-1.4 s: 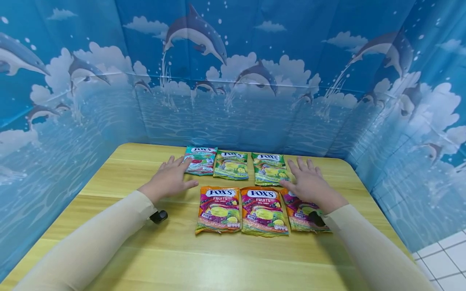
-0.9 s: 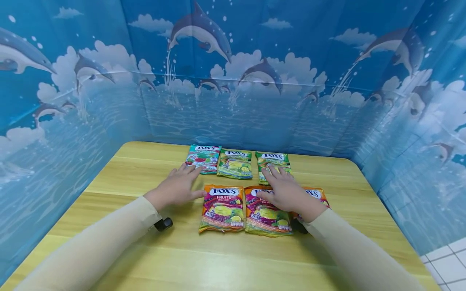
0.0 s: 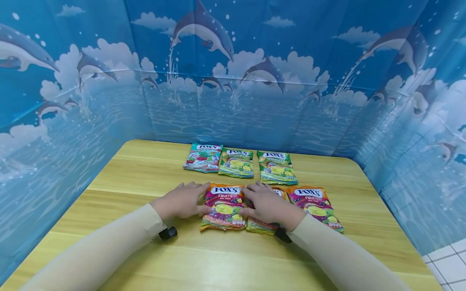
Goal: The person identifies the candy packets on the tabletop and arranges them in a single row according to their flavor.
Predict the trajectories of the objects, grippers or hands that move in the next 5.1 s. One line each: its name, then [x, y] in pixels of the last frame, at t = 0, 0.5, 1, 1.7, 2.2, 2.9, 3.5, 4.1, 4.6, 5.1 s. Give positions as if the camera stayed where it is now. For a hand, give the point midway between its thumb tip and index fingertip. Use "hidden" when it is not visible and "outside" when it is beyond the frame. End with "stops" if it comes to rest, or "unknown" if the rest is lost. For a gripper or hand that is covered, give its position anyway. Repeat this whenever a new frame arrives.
orange Fox's Fruits candy packet: [224, 208] [223, 207] [224, 207] [223, 207] [218, 206] [205, 196] [173, 191] [147, 192] [138, 195] [129, 195]
left hand: [219, 197] [220, 199] [221, 201] [220, 203] [217, 201] [203, 191] [174, 184] [150, 187] [139, 191] [132, 192]
right hand: [247, 200] [244, 204] [243, 205] [240, 206] [234, 202] [222, 191] [192, 185] [166, 189] [157, 192] [148, 194]

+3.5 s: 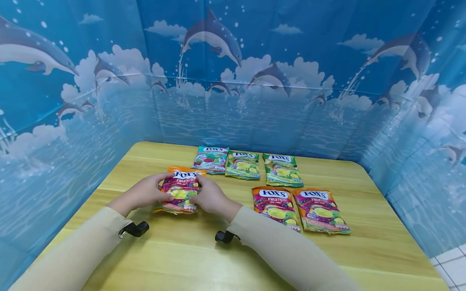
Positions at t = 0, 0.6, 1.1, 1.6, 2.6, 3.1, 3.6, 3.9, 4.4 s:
orange Fox's Fruits candy packet: [181, 191] [156, 192] [147, 195] [139, 195] stops
left hand: [183, 185] [159, 187] [148, 191] [141, 192] [137, 190] [137, 190] [137, 190] [137, 191] [141, 186]
right hand: [200, 185] [175, 189] [165, 192] [157, 194] [152, 195] [152, 194] [152, 194] [152, 195] [160, 194]

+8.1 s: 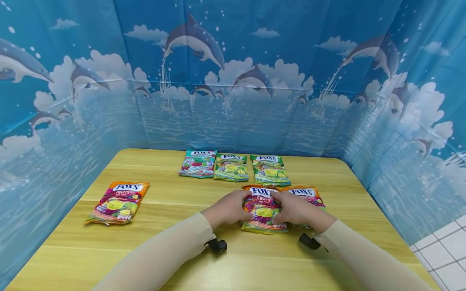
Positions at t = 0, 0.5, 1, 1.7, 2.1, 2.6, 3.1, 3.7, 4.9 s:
orange Fox's Fruits candy packet: [263, 209] [247, 203] [217, 200] [175, 201] [166, 202] stops
left hand: [260, 204] [246, 196] [218, 193] [178, 195] [168, 197] [166, 200] stops
right hand: [276, 207] [261, 199] [234, 193] [192, 196] [184, 198] [183, 201] [183, 203] stops

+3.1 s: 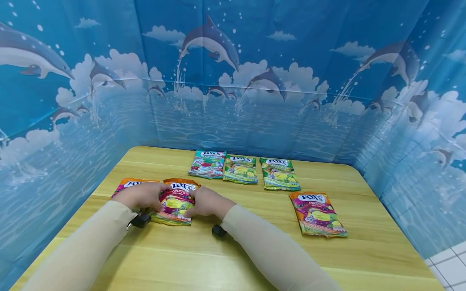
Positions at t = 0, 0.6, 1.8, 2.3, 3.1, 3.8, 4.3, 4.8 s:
left hand: [176, 199] [176, 201] [176, 202] [176, 202] [176, 202] [220, 181] [266, 189] [295, 201]
right hand: [192, 203] [192, 204] [192, 205] [192, 205] [194, 200] [245, 182] [285, 187] [316, 199]

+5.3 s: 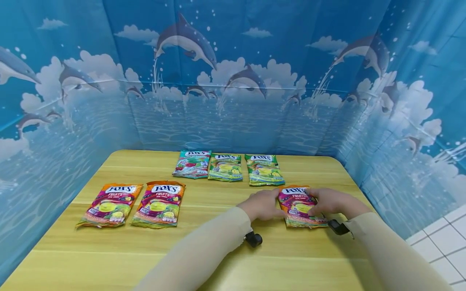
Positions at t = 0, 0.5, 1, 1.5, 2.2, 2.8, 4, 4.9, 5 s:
orange Fox's Fruits candy packet: [301, 206] [301, 206] [301, 206] [301, 207] [303, 208] [288, 200] [225, 197] [205, 203] [205, 203]
left hand: [292, 202] [296, 203] [296, 204] [296, 204] [297, 203] [287, 191] [226, 189] [206, 199] [206, 200]
right hand: [312, 202] [313, 204] [314, 204] [314, 203] [314, 203] [302, 195] [242, 190] [222, 200] [222, 201]

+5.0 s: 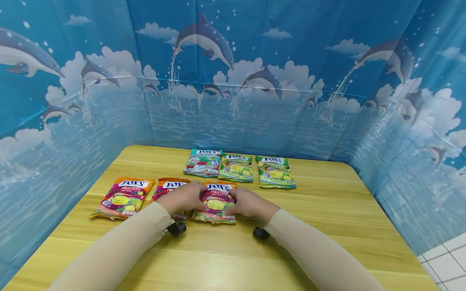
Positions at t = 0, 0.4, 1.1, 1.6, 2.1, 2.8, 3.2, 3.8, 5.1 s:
left hand: [216, 199] [216, 204] [216, 204] [216, 205] [216, 205] [215, 206] [215, 206] [215, 200] [281, 173]
right hand: [232, 202] [233, 204] [232, 205] [232, 205] [233, 205] [232, 205] [232, 205] [236, 199] [292, 170]

